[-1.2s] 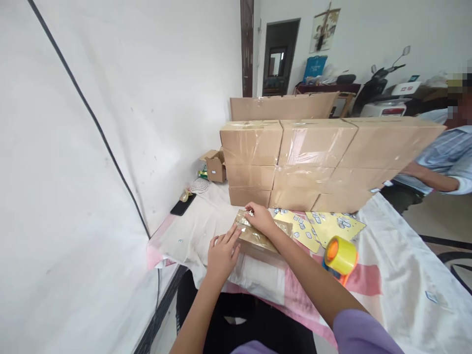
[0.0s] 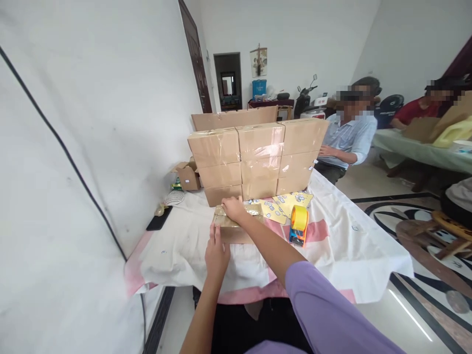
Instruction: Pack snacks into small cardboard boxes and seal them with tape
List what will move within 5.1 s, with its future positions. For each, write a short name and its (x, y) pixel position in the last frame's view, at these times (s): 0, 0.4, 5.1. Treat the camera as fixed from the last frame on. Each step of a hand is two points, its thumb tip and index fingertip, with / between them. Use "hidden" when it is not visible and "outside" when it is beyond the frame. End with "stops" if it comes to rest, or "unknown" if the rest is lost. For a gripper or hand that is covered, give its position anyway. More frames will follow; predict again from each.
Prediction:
small taped cardboard box: (237, 223) (242, 222) (318, 169)
small cardboard box with flaps: (188, 176) (188, 176) (213, 242)
right hand: (220, 206)/(224, 204) (230, 203)/(237, 203) (249, 254)/(262, 220)

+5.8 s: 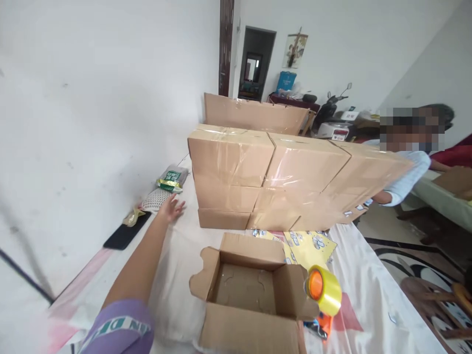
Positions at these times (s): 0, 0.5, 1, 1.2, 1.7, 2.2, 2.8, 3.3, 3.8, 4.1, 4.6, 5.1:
small cardboard box with flaps: (249, 295) (249, 295) (247, 293) (246, 292) (246, 292) (270, 305) (272, 298) (264, 284) (269, 291) (263, 284) (259, 283) (261, 287)
green and clear snack bag: (172, 179) (170, 197) (167, 235) (161, 247) (273, 307) (257, 317) outside outside hidden hidden hidden hidden

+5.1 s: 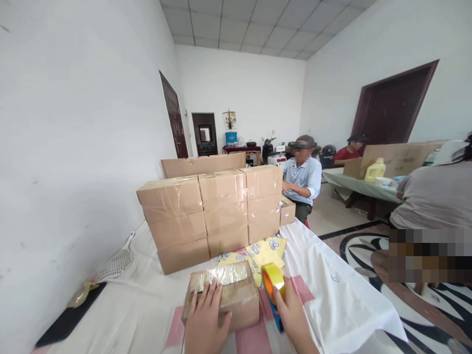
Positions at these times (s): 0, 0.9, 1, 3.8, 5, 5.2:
orange and blue tape dispenser with yellow roll: (275, 286) (278, 297) (277, 298) (272, 311) (274, 320) (274, 319)
left hand: (221, 311)/(222, 284) (257, 335)/(259, 325) (264, 337)/(265, 324) outside outside outside

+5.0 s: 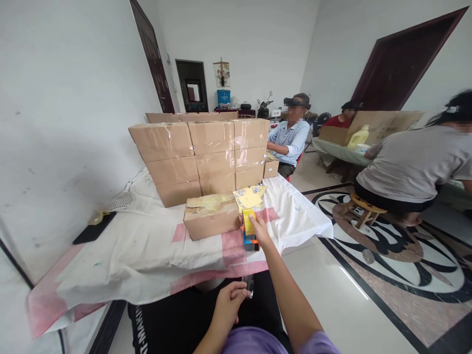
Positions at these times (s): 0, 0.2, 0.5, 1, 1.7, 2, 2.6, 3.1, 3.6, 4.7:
orange and blue tape dispenser with yellow roll: (249, 228) (249, 227) (246, 277) (271, 207) (262, 207) stops
strip of clear tape: (249, 267) (245, 266) (209, 267) (132, 267) (209, 245) (205, 251) (205, 248) (187, 247) (202, 211) (225, 198)
left hand: (250, 287)/(248, 287) (241, 279)/(241, 277) (225, 282)/(221, 284) (119, 267)/(120, 269) (203, 243)/(202, 255) (205, 249)/(205, 261) (196, 251)/(198, 263) (183, 252)/(185, 253) (160, 270)/(163, 273) (230, 219)/(233, 209)
right hand: (251, 213)/(245, 219) (257, 211)/(247, 213) (259, 241)/(252, 264) (278, 193)/(266, 201) (217, 257)/(217, 233) (208, 237)/(206, 242) (215, 231)/(213, 231) (195, 240)/(191, 244) (214, 199)/(216, 206) (229, 194)/(228, 194)

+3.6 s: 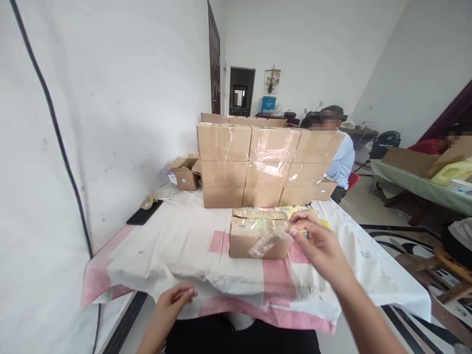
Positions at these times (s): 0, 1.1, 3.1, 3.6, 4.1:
strip of clear tape: (268, 241) (277, 220) hidden hidden hidden
left hand: (199, 289)/(199, 289) (288, 252)/(290, 238) unknown
right hand: (288, 230)/(287, 239) (280, 214)/(278, 214) (305, 207)/(302, 206) (286, 224)/(277, 221) (283, 225)/(284, 224)

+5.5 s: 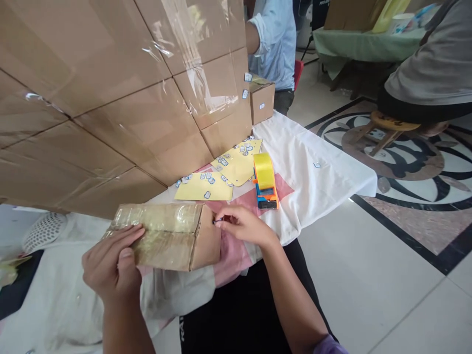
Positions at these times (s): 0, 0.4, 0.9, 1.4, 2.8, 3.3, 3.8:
small cardboard box with flaps: (166, 236) (164, 236) (163, 237) (164, 229) (168, 245) (438, 173) hidden
small white and blue label sticker: (215, 222) (213, 237) (213, 237) (211, 227) hidden hidden hidden
left hand: (131, 247)/(143, 234) (126, 243)/(143, 231) (125, 246)/(144, 234) (126, 242)/(148, 231) (108, 272)/(100, 259) (160, 248)/(164, 240) (165, 244)/(169, 241)
right hand: (217, 225)/(216, 227) (217, 237)/(214, 240) (213, 238)/(216, 241) (209, 232)/(224, 219) (207, 279)/(216, 210) (408, 232)/outside unknown

